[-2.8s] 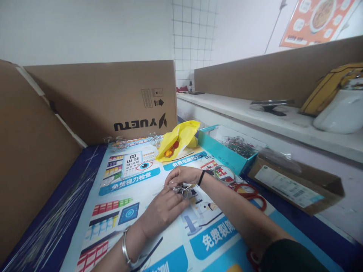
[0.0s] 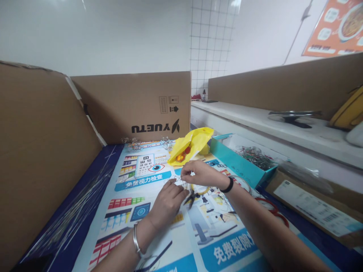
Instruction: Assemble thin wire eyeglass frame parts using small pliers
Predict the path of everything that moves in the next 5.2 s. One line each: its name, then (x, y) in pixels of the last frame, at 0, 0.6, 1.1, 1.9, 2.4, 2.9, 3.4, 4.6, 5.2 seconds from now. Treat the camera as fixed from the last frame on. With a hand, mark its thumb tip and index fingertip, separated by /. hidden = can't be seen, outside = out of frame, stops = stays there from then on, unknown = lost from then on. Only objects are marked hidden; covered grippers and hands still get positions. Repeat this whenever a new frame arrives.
thin silver wire frame with loops: (184, 185) (184, 184) (186, 183) (186, 181) (187, 181) (185, 182) (184, 179) (178, 174) (170, 171)
left hand: (183, 194)/(190, 194) (182, 194)/(190, 194) (182, 194)/(190, 193) (181, 193)/(190, 193) (181, 193)/(190, 193) (181, 191)/(188, 192) (181, 190)/(188, 190) (174, 180)/(177, 178) (167, 173)/(168, 171)
right hand: (185, 178)/(184, 181) (184, 177)/(183, 182) (184, 178)/(182, 180) (189, 170)/(187, 172) (189, 170)/(187, 172) (191, 175)/(187, 173) (190, 173)/(187, 173) (184, 173)/(184, 175) (172, 178)/(175, 176)

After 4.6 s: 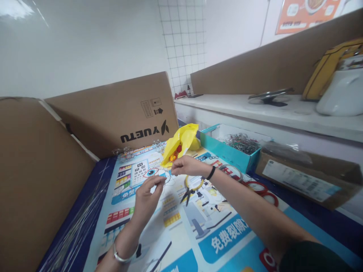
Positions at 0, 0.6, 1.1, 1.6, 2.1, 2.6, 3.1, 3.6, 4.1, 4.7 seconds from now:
thin silver wire frame with loops: (167, 176) (158, 174) (157, 176) (155, 176) (153, 176) (147, 185) (145, 206) (143, 241) (147, 234) (167, 244)
left hand: (163, 182)/(166, 180) (154, 177)/(156, 175) (155, 177)/(154, 172) (152, 176)/(150, 171) (147, 178)/(147, 176) (141, 200)/(144, 197) (139, 223)/(143, 218) outside (142, 260)/(156, 261) outside
right hand: (173, 174)/(174, 175) (161, 181)/(165, 178) (159, 183)/(162, 182) (159, 183)/(160, 183) (158, 181)/(159, 182) (153, 191)/(155, 191) (153, 211)/(154, 211) (149, 238)/(149, 241) (160, 217)/(144, 217) (153, 238)/(153, 239)

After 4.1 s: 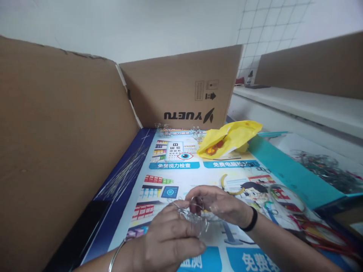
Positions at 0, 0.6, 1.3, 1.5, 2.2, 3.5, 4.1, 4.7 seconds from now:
thin silver wire frame with loops: (196, 220) (210, 238) (211, 240) (213, 243) (209, 234) (193, 194) stops
left hand: (195, 244)/(209, 254) outside outside/(218, 269) outside/(220, 269) (211, 265)/(214, 259) (185, 201)/(191, 197) (185, 204)/(192, 201) (187, 210)/(196, 209)
right hand: (212, 211)/(189, 200) (194, 223)/(189, 221) (193, 210)/(200, 225) (193, 211)/(199, 228) (189, 207)/(192, 222) (199, 179)/(195, 182) (198, 180)/(195, 182) (190, 186)/(189, 183)

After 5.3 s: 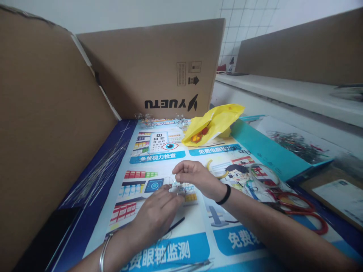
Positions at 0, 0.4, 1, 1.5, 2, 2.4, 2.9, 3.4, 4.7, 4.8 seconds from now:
thin silver wire frame with loops: (178, 187) (178, 187) (179, 187) (179, 187) (181, 185) (181, 185) (178, 191) (177, 184) (170, 184) (169, 184)
left hand: (172, 204)/(184, 202) (173, 204)/(184, 202) (172, 205)/(184, 202) (172, 203)/(182, 201) (171, 202)/(181, 200) (172, 199)/(179, 195) (172, 192)/(176, 189) (172, 189)/(175, 182) (163, 186)/(167, 167) (164, 186)/(168, 169)
right hand: (175, 178)/(174, 173) (176, 179)/(175, 174) (176, 178)/(175, 174) (176, 176)/(175, 175) (185, 171)/(183, 172) (185, 172)/(184, 174) (182, 177)/(181, 178) (177, 190)/(173, 179) (177, 180)/(169, 174) (177, 180)/(170, 174)

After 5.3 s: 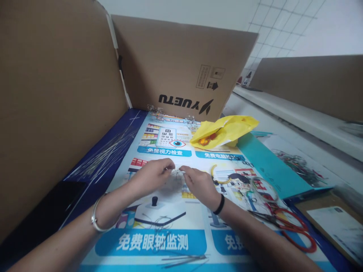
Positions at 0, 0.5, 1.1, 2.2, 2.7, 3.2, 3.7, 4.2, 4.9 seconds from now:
left hand: (169, 171)/(175, 172) (176, 178)/(171, 186) (175, 178)/(174, 178) (176, 177)/(178, 172) (172, 188)/(182, 191) (178, 201)/(187, 198) (177, 202)/(187, 198) (175, 199)/(187, 195) (172, 173)/(171, 170)
right hand: (187, 174)/(181, 169) (188, 175)/(181, 170) (185, 178)/(178, 172) (183, 180)/(176, 175) (186, 176)/(179, 172) (188, 174)/(181, 170) (186, 171)/(180, 167) (185, 166)/(179, 162) (184, 170)/(178, 168)

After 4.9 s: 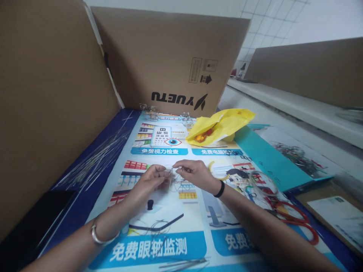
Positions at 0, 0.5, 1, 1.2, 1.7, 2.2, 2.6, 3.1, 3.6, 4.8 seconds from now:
thin silver wire frame with loops: (175, 178) (173, 179) (173, 179) (173, 179) (175, 173) (179, 173) (180, 172) (178, 179) (175, 180) (175, 181)
left hand: (167, 174)/(166, 171) (169, 176)/(167, 169) (167, 178)/(168, 171) (167, 180)/(168, 173) (163, 176)/(162, 172) (172, 174)/(174, 171) (170, 173)/(173, 170) (164, 173)/(172, 175) (159, 176)/(160, 173) (170, 187)/(171, 181)
right hand: (179, 170)/(173, 168) (179, 171)/(172, 169) (178, 171)/(171, 168) (178, 173)/(172, 170) (180, 167)/(174, 165) (181, 165)/(176, 163) (182, 164)/(177, 162) (180, 171)/(174, 168) (178, 170)/(172, 170) (182, 172)/(174, 171)

